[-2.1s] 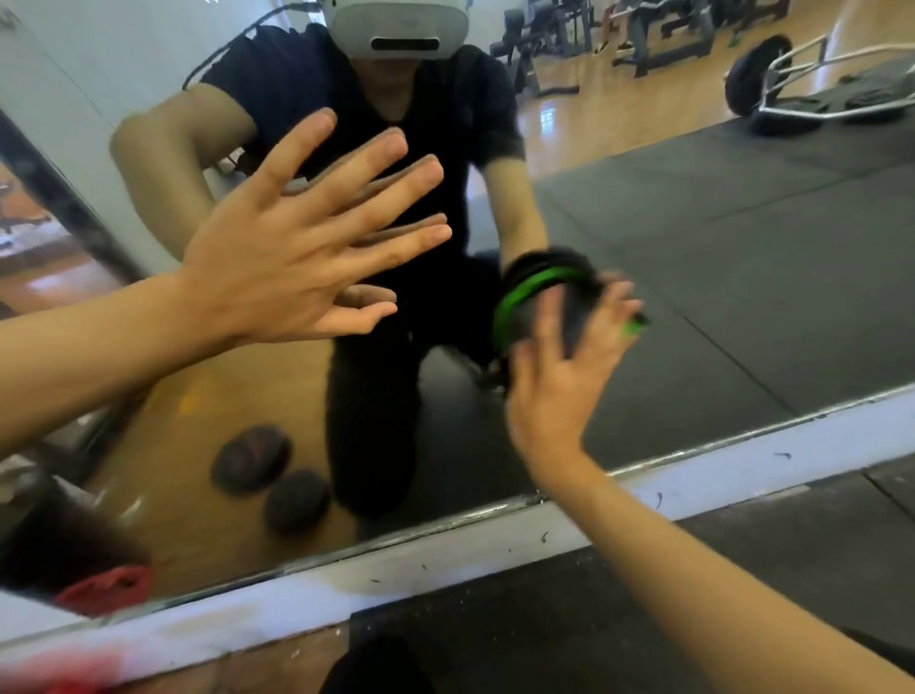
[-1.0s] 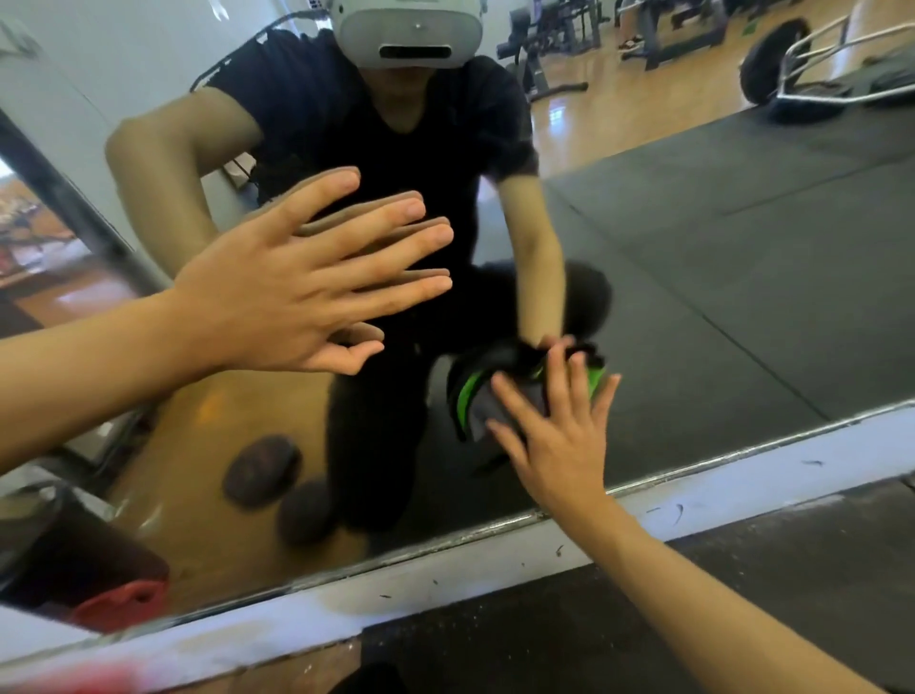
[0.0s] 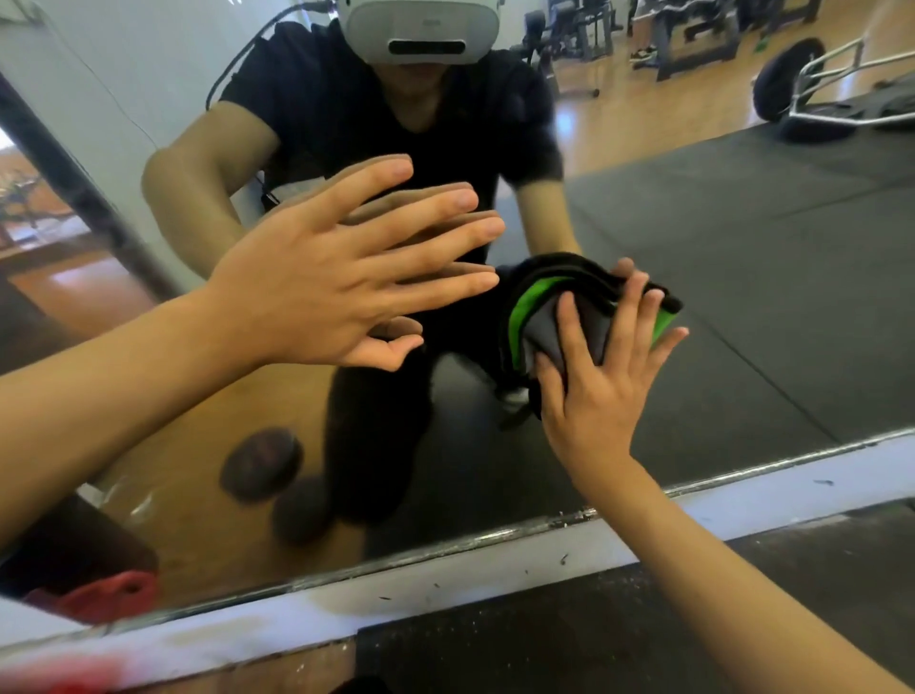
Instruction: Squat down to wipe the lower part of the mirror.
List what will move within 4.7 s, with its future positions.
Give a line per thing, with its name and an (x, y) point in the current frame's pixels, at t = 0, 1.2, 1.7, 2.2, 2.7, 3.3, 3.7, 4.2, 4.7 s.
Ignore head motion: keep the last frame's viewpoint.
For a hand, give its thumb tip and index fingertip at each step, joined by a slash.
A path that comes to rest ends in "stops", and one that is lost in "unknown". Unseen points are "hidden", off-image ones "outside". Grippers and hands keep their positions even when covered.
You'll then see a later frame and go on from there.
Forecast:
green and gray cleaning cloth: (583, 323) (533, 396) (529, 361) (418, 450) (431, 484) (523, 498) (432, 490) (514, 413) (659, 338)
right hand: (545, 340)/(569, 287) (518, 400)/(506, 368) (497, 372)/(494, 330) (437, 460)/(382, 444) (471, 493)/(400, 490) (556, 499)/(490, 496) (468, 502)/(401, 495) (503, 418)/(485, 389) (622, 349)/(645, 299)

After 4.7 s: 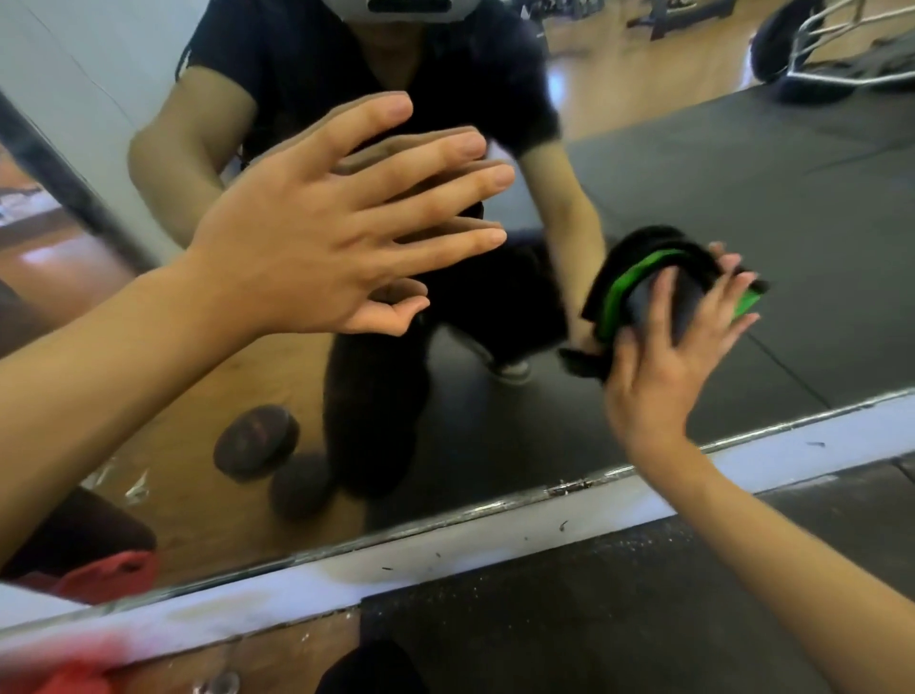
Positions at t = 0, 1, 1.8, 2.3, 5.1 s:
green and gray cleaning cloth: (669, 301) (533, 184) (598, 58) (556, 268) hidden
left hand: (429, 267)/(497, 186) (429, 239)/(454, 95) (425, 237)/(443, 101) (427, 240)/(456, 102) (437, 305)/(488, 193)
right hand: (630, 313)/(655, 260) (505, 205)/(515, 113) (552, 98)/outside (516, 286)/(518, 223) unknown

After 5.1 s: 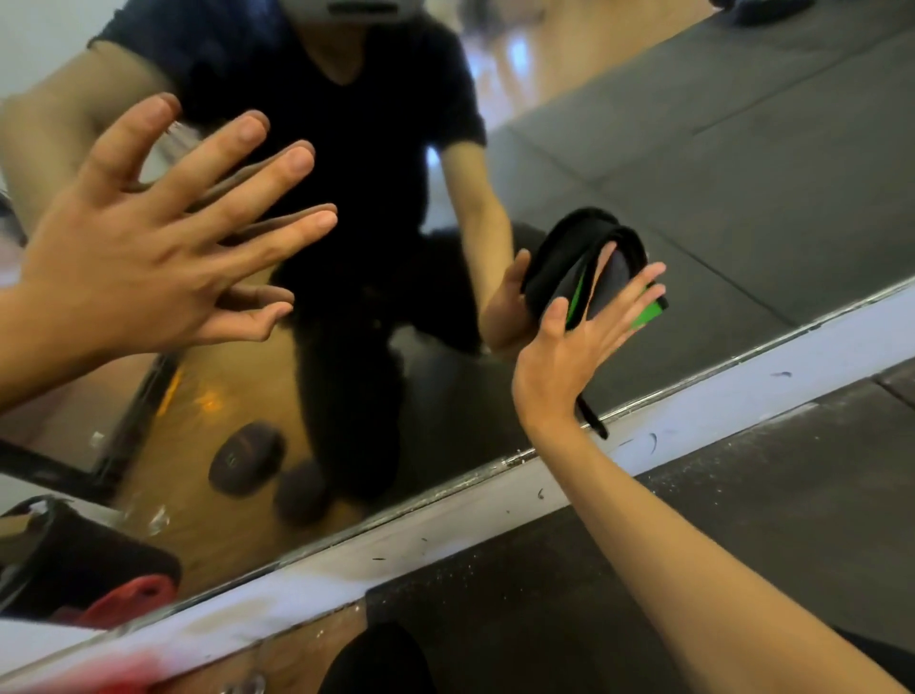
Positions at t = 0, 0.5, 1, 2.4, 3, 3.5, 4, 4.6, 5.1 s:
green and gray cleaning cloth: hidden (538, 341) (593, 321) (587, 298) (491, 428) (501, 437) (574, 306) (608, 222) (614, 221)
left hand: (290, 301)/(317, 184) (283, 292)/(305, 183) (389, 297)/(427, 212) (400, 300)/(435, 212) (398, 299)/(436, 211) (401, 301)/(437, 213) (401, 304)/(436, 211) (401, 298)/(437, 205) (403, 264)/(419, 170)

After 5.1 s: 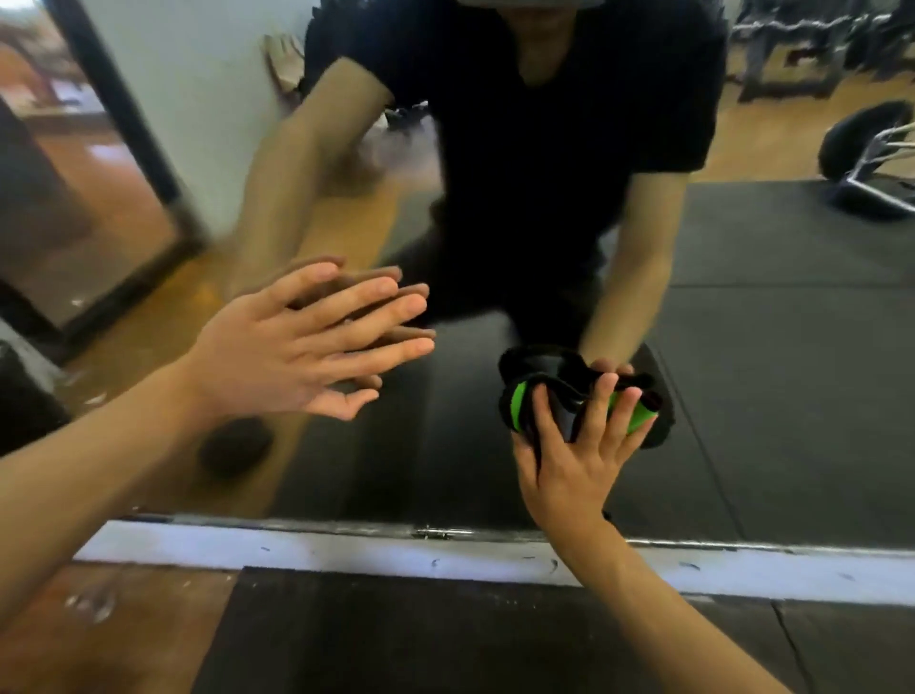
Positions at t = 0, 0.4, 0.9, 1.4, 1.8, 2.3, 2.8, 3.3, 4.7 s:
green and gray cleaning cloth: (578, 409) (573, 412) (541, 341) (653, 134) (699, 165) (737, 208) (611, 304) (589, 344) (596, 398)
left hand: (383, 357)/(423, 305) (393, 368)/(426, 310) (395, 370)/(415, 305) stops
right hand: (518, 415)/(544, 372) (524, 417)/(544, 378) (530, 359)/(505, 309) (593, 188)/(622, 83) (625, 213)/(675, 116) (635, 233)/(733, 156) (548, 319)/(594, 254) (525, 353)/(568, 299) (563, 404)/(567, 369)

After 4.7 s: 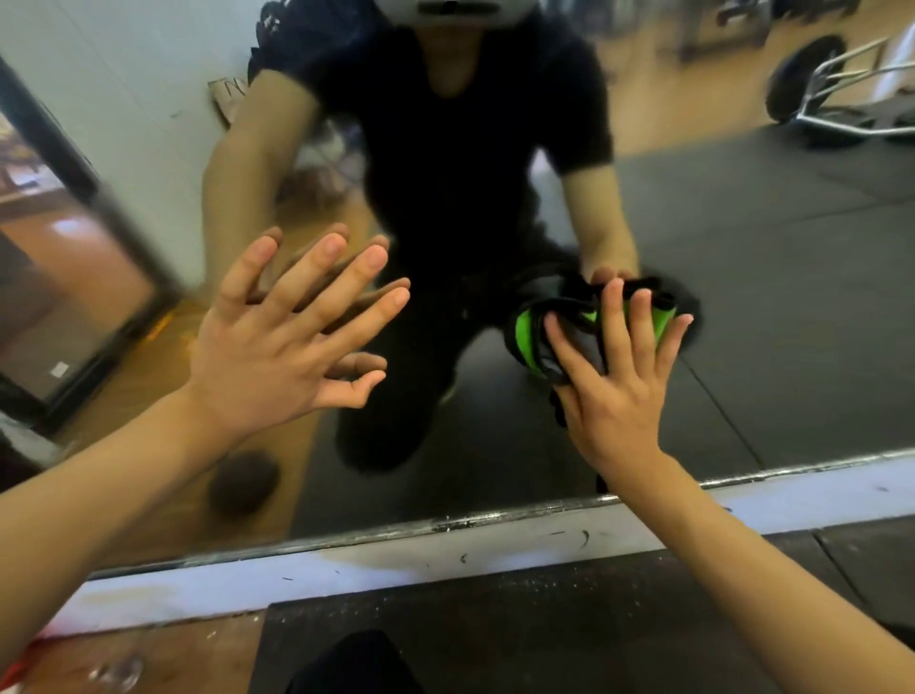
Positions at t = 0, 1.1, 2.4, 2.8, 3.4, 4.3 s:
green and gray cleaning cloth: (589, 335) (572, 401) outside outside (662, 72) (504, 403)
right hand: (558, 352)/(553, 309) (511, 423)/(543, 357) (621, 79)/outside (685, 1)/outside (588, 133)/outside (502, 425)/(460, 406)

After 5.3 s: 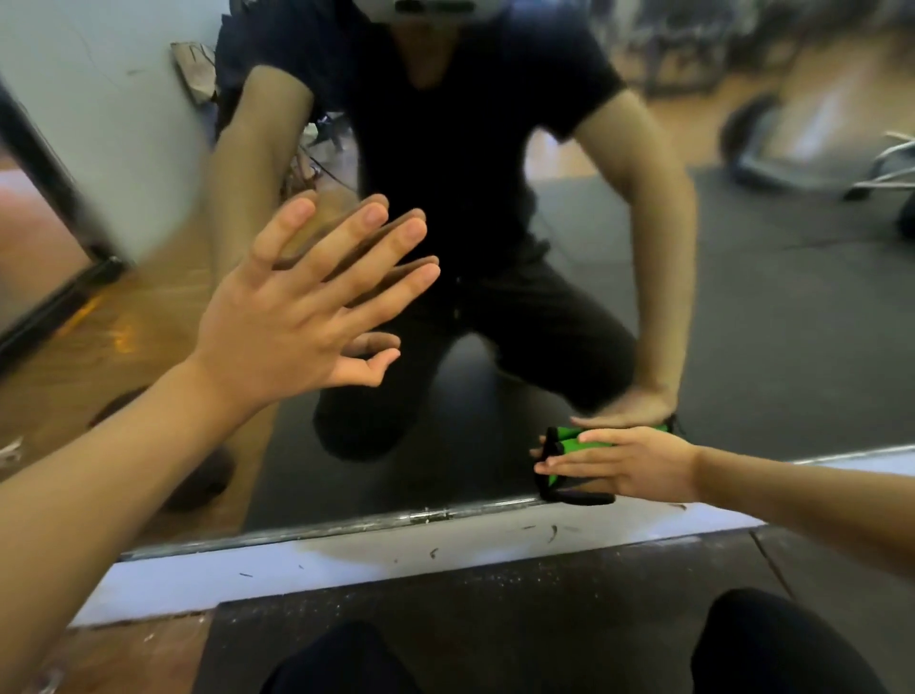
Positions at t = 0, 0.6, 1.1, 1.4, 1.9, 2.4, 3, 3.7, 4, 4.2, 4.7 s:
green and gray cleaning cloth: (593, 461) (596, 388) (594, 342) (632, 267) (646, 338) (671, 309) (659, 313) (627, 348) (688, 246) (636, 325) (658, 299)
left hand: (397, 319)/(416, 236) (396, 325)/(419, 243) (395, 324)/(418, 242) (396, 324)/(422, 241) (395, 330)/(421, 248) (384, 322)/(413, 242) (536, 288)/(593, 162) (526, 297)/(572, 155) stops
right hand: (617, 450)/(554, 461) (604, 386)/(556, 383) (587, 354)/(552, 327) (577, 285)/(613, 213) (598, 348)/(627, 295) (618, 323)/(661, 261) (615, 333)/(658, 275) (584, 356)/(615, 306) (631, 265)/(681, 202) (591, 326)/(621, 273) (610, 308)/(643, 249)

